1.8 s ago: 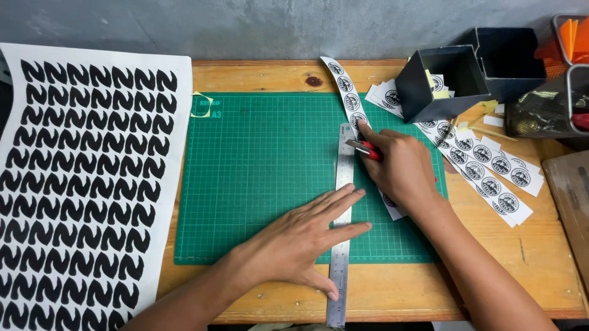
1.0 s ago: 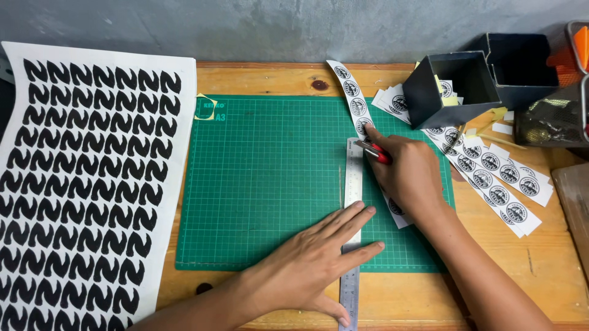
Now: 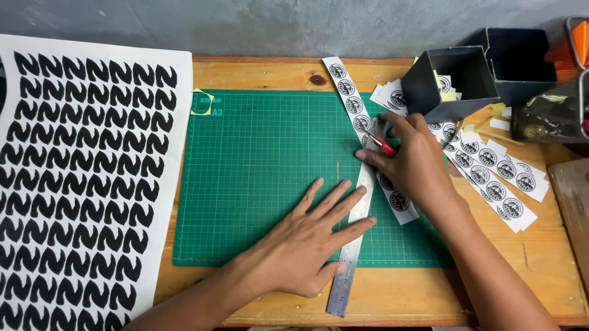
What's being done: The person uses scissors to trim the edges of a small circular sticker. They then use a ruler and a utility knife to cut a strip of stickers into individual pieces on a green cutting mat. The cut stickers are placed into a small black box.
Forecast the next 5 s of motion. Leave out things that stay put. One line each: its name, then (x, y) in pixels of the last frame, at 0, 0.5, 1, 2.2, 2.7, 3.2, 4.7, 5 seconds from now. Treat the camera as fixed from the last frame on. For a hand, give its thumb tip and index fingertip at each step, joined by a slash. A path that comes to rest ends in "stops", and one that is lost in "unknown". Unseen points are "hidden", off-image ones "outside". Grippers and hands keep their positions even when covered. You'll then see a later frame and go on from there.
steel ruler: (358, 216) (356, 214) (348, 219) (367, 216) (376, 207) (370, 207) (383, 207) (384, 204)
red utility knife: (389, 150) (359, 112) (326, 112) (376, 216) (391, 206) (383, 206) (413, 170) (415, 177)
strip of round logo stickers: (367, 140) (368, 142) (356, 139) (298, 174) stops
left hand: (339, 268)/(374, 221) (338, 270)/(370, 223) (347, 281)/(371, 231) (287, 181)/(305, 160) (275, 179)/(307, 168) (256, 183)/(294, 171) (403, 236)/(376, 156) (399, 234)/(378, 156)
right hand: (360, 155)/(380, 117) (337, 111)/(353, 78) (313, 121)/(309, 78) (359, 216)/(373, 153) (368, 203)/(390, 148) (360, 199)/(381, 158) (390, 171)/(389, 149) (388, 172)/(387, 150)

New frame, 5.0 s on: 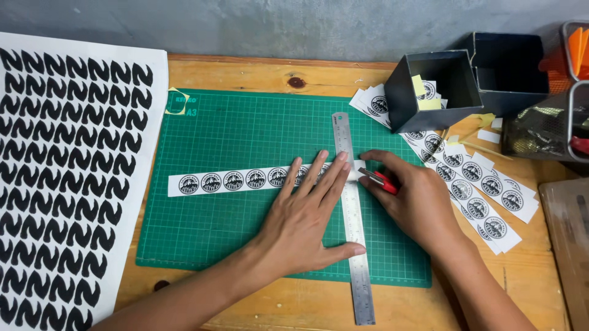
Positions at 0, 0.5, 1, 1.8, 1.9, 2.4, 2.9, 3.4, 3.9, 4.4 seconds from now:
left hand: (366, 249)/(349, 165) (363, 255)/(345, 167) (363, 253)/(345, 166) (363, 252)/(345, 166) (362, 252)/(346, 165) (362, 251)/(346, 165) (362, 251)/(345, 164) (363, 251)/(346, 164) (364, 252)/(347, 165) (364, 255)/(350, 180)
right hand: (363, 182)/(364, 158) (364, 187)/(364, 158) (363, 187)/(363, 159) (362, 187)/(363, 160) (362, 187)/(363, 160) (362, 187)/(362, 160) (371, 182)/(365, 160) (373, 180)/(370, 157) (371, 181)/(370, 158) (387, 191)/(382, 164)

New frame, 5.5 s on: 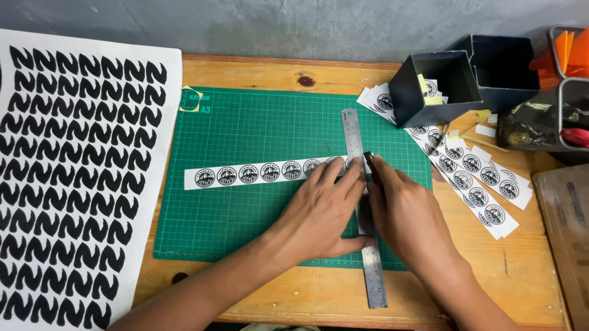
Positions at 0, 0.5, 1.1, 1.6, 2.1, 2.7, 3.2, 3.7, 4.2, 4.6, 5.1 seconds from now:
red utility knife: (376, 179) (379, 200) (388, 185) (378, 181) (402, 211) (377, 229) (377, 229) (377, 229) (377, 229) (366, 207) (402, 160)
small white paper offcut: hidden hidden hidden hidden (369, 163) (369, 163) (370, 166) (458, 140) hidden hidden hidden
left hand: (375, 242)/(357, 185) (375, 242)/(360, 180) (368, 244)/(357, 182) (365, 244)/(355, 185) (370, 241)/(359, 176) (356, 218)/(358, 178) (359, 215)/(358, 178) (362, 216)/(359, 178) (334, 172)/(351, 158) (318, 173)/(323, 147) (335, 173)/(325, 130)
right hand: (373, 186)/(372, 157) (380, 209)/(375, 178) (376, 189)/(378, 161) (373, 185)/(371, 160) (392, 214)/(393, 190) (378, 173)/(374, 148) (372, 176)/(375, 163) (461, 151)/(458, 164) (416, 177)/(430, 192) (362, 222)/(382, 210) (390, 172)/(399, 157)

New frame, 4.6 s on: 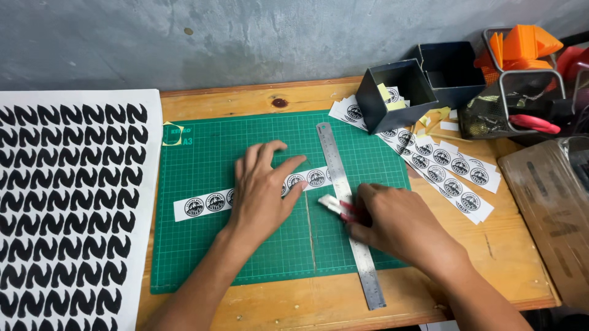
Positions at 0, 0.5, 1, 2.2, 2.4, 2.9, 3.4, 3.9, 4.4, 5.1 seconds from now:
red utility knife: (351, 212) (377, 163) (377, 165) (369, 166) stops
strip of round logo stickers: (256, 193) (275, 190) stops
left hand: (301, 186)/(302, 161) (317, 184)/(301, 145) (367, 223)/(336, 157) (344, 221)/(328, 160) (343, 222)/(328, 161) (344, 222)/(327, 162) (351, 230)/(333, 165) stops
right hand: (350, 227)/(367, 213) (368, 176)/(374, 161) (358, 178)/(372, 158) (347, 200)/(365, 162) (351, 198)/(364, 163) (352, 198)/(365, 159) stops

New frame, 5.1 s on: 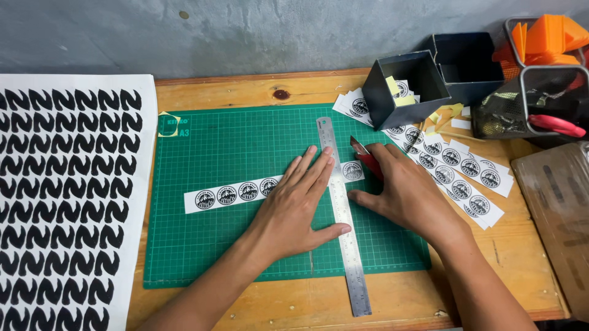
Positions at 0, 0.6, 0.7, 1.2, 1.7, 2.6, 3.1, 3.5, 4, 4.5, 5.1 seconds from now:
red utility knife: (371, 163) (370, 159) (370, 158) (376, 158) (374, 159) (372, 162) (372, 162) (372, 162) (378, 159) (360, 194) (355, 223)
strip of round logo stickers: (274, 187) (273, 187) (273, 187) (274, 188) (273, 187) (274, 187) (274, 187) (274, 187) (274, 187) (271, 188) (261, 189)
left hand: (350, 232)/(332, 163) (350, 232)/(332, 163) (350, 232)/(332, 163) (350, 231)/(332, 163) (350, 231)/(331, 162) (351, 230)/(332, 162) (351, 230)/(332, 162) (353, 231)/(333, 161) (351, 227)/(338, 173) stops
right hand: (354, 197)/(365, 156) (349, 173)/(366, 154) (349, 173)/(367, 154) (356, 168)/(371, 153) (353, 174)/(369, 149) (356, 192)/(365, 149) (355, 191)/(364, 150) (353, 190)/(364, 149) (385, 169)/(371, 140) (358, 210)/(361, 171) (368, 245)/(362, 196)

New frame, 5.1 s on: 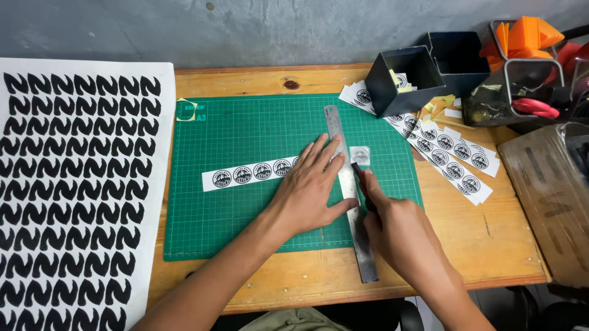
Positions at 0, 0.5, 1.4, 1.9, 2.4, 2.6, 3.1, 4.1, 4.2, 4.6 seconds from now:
red utility knife: (366, 192) (396, 164) (382, 144) (382, 144) (382, 144) (382, 144) (386, 143) (377, 135) stops
strip of round logo stickers: (275, 169) (275, 169) (273, 168) (274, 169) (272, 168) (269, 168) (289, 170) (293, 164) stops
single square logo sticker: (360, 155) (360, 155) (360, 155) (360, 167) (350, 163) (409, 88) (406, 81) stops
left hand: (359, 206)/(343, 157) (357, 204)/(343, 156) (356, 205)/(344, 164) (358, 198)/(347, 156) (344, 161)/(347, 141) (330, 154)/(336, 142) (315, 161)/(295, 112) (366, 192)/(342, 131) (365, 198)/(343, 133) (355, 187)/(337, 129)
right hand: (375, 219)/(368, 176) (389, 179)/(399, 156) (366, 180)/(361, 127) (359, 180)/(349, 132) (353, 167)/(359, 125) (414, 89)/(429, 57) (383, 162)/(390, 144) (356, 153)/(377, 138) (353, 153)/(376, 140) (360, 165)/(373, 136)

